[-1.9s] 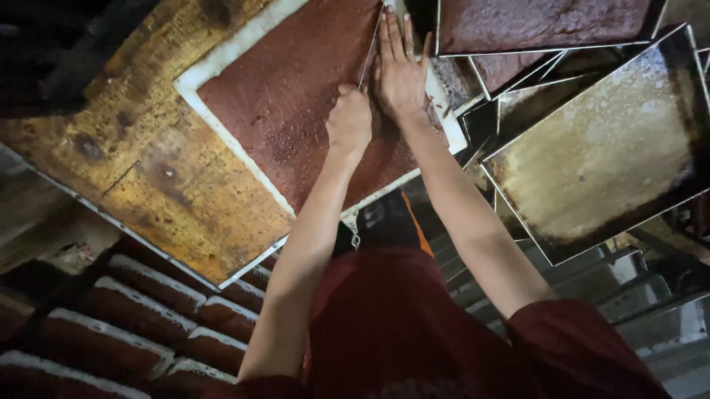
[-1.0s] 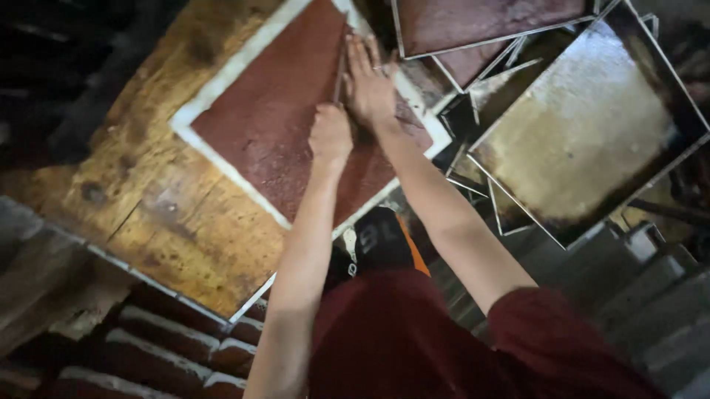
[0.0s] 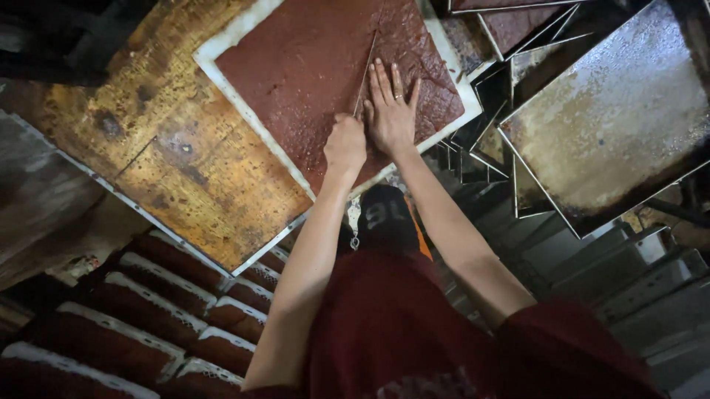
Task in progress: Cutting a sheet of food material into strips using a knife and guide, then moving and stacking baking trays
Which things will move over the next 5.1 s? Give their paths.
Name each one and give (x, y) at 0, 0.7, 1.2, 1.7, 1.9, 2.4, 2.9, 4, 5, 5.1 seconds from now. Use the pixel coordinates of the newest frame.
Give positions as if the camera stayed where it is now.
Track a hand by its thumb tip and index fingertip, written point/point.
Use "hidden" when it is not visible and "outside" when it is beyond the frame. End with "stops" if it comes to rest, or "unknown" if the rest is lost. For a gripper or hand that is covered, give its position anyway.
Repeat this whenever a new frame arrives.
long knife with black handle: (361, 93) (347, 142) (338, 174) (325, 215) (330, 203) (335, 113) outside (352, 44) (343, 86) (338, 112)
left hand: (357, 120)/(347, 127) (344, 160)/(336, 168) (336, 198)/(332, 203) (324, 236)/(315, 244) (328, 225)/(316, 231) (335, 141)/(318, 135) outside/(359, 2) (350, 70)/(337, 79) (333, 117)/(333, 119) (332, 139)/(328, 142)
right hand: (366, 99)/(372, 66) (345, 155)/(352, 126) (337, 179)/(343, 155) (334, 184)/(341, 157) (337, 184)/(342, 157) (357, 112)/(367, 80) outside unknown

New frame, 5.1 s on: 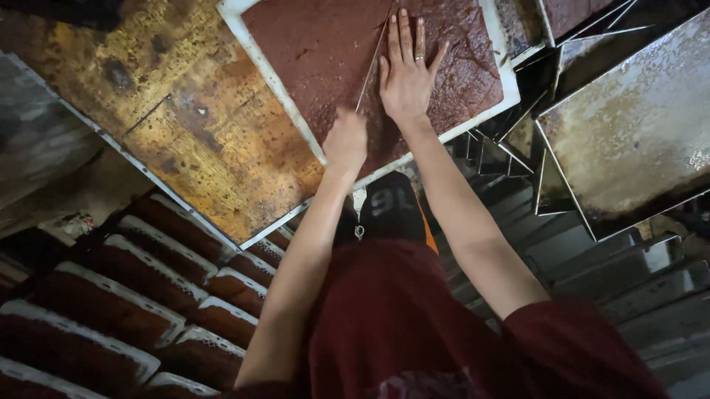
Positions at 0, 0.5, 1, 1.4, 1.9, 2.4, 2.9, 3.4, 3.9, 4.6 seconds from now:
long knife with black handle: (365, 86) (365, 85) (345, 132) (332, 170) (329, 175) (289, 185) outside outside outside (349, 47)
left hand: (356, 116)/(350, 118) (349, 118)/(346, 119) (340, 160)/(329, 162) (326, 188)/(321, 195) (322, 201)/(313, 201) (289, 207)/(285, 208) outside/(360, 2) outside outside (346, 79)/(330, 86)
right hand: (379, 53)/(393, 17) (358, 123)/(367, 88) (354, 123)/(368, 91) (341, 147)/(351, 118) (340, 147)/(351, 118) (322, 168)/(339, 132) outside outside outside outside

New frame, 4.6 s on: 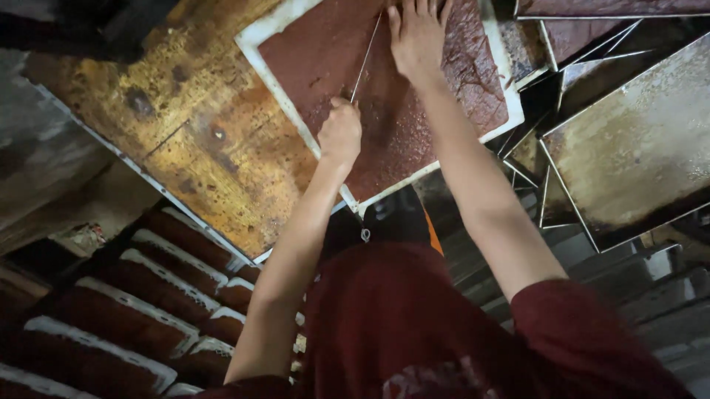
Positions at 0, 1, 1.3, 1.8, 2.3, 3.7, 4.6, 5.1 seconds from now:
long knife with black handle: (361, 75) (342, 126) (339, 137) (319, 197) (318, 90) (335, 80) (307, 178) (308, 56)
left hand: (357, 106)/(342, 112) (334, 156)/(328, 159) (333, 164)/(320, 165) (315, 219)/(305, 225) (319, 118)/(308, 125) (319, 117)/(316, 120) (302, 197)/(289, 193) (309, 77)/(300, 88)
right hand: (390, 13)/outside (348, 123)/(364, 90) (338, 152)/(346, 123) (333, 157)/(342, 127) (331, 147)/(330, 111) (335, 84)/(344, 47) (321, 116)/(332, 84) (317, 62)/(325, 23)

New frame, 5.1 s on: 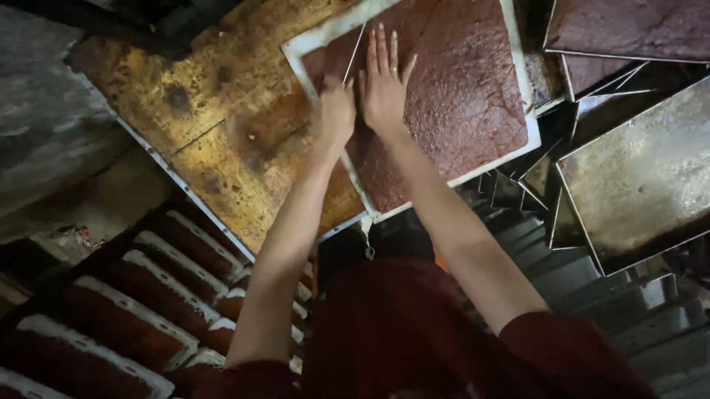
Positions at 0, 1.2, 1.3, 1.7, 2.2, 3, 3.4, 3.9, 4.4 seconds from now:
long knife with black handle: (351, 64) (357, 61) (350, 76) (338, 100) (343, 88) (342, 85) (337, 101) (324, 132) (284, 89)
left hand: (350, 84)/(338, 94) (343, 87)/(339, 90) (339, 105)/(336, 112) (338, 120)/(321, 128) (331, 124)/(324, 113) (327, 118)/(327, 116) (318, 138)/(320, 134) (305, 166)/(302, 160) (296, 132)/(290, 124)
right hand: (360, 70)/(373, 34) (360, 64)/(371, 30) (358, 66)/(368, 32) (353, 70)/(364, 37) (344, 88)/(358, 57) (344, 87)/(356, 56) (343, 86)/(355, 55) (345, 85)/(357, 53) (301, 87)/(324, 36)

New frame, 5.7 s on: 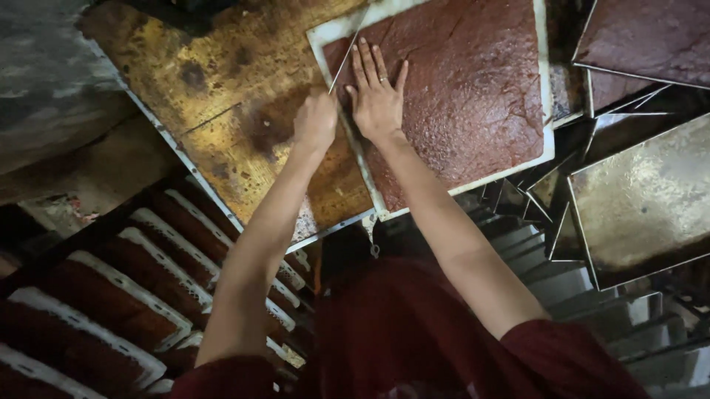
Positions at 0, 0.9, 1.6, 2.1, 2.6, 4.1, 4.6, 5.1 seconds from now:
long knife with black handle: (339, 70) (306, 140) (283, 131) (295, 125) stops
square metal baking tray: hidden hidden hidden outside outside (660, 373) (453, 105) (443, 106)
left hand: (333, 96)/(327, 113) (301, 166)/(289, 174) (392, 55)/(353, 58) (352, 64)/(338, 61) (390, 126)/(389, 124) (533, 280)/(520, 267) (361, 171)/(348, 164) (384, 162)/(371, 158)
right hand: (344, 82)/(353, 47) (346, 86)/(355, 46) outside outside outside unknown

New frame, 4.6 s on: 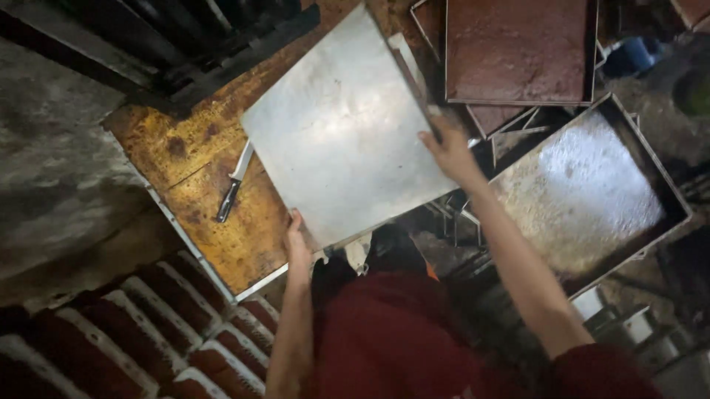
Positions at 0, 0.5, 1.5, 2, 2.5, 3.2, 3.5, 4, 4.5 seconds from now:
reddish-brown food sheet: hidden hidden hidden hidden hidden (325, 166) (333, 169) (464, 234) outside
white square cutting board: (402, 53) (402, 53) (376, 130) (343, 157) (330, 163) (234, 43) (219, 15) (219, 15) hidden
square metal baking tray: (349, 135) (358, 146) (353, 151) hidden hidden (326, 165) (335, 171) (478, 243) outside
left hand: (299, 202)/(295, 203) (323, 197)/(313, 196) (286, 183)/(291, 183) (250, 186)/(229, 168) (282, 255)/(284, 223) (132, 78)/(124, 72) (268, 164)/(262, 188) (389, 190)/(394, 178) (427, 377)/(456, 354)
right hand: (421, 133)/(425, 119) (441, 144)/(441, 134) (405, 128)/(418, 114) (420, 135)/(424, 98) (431, 158)/(394, 139) (391, 208)/(393, 204) (397, 213)/(403, 208) (466, 354)/(469, 357) outside

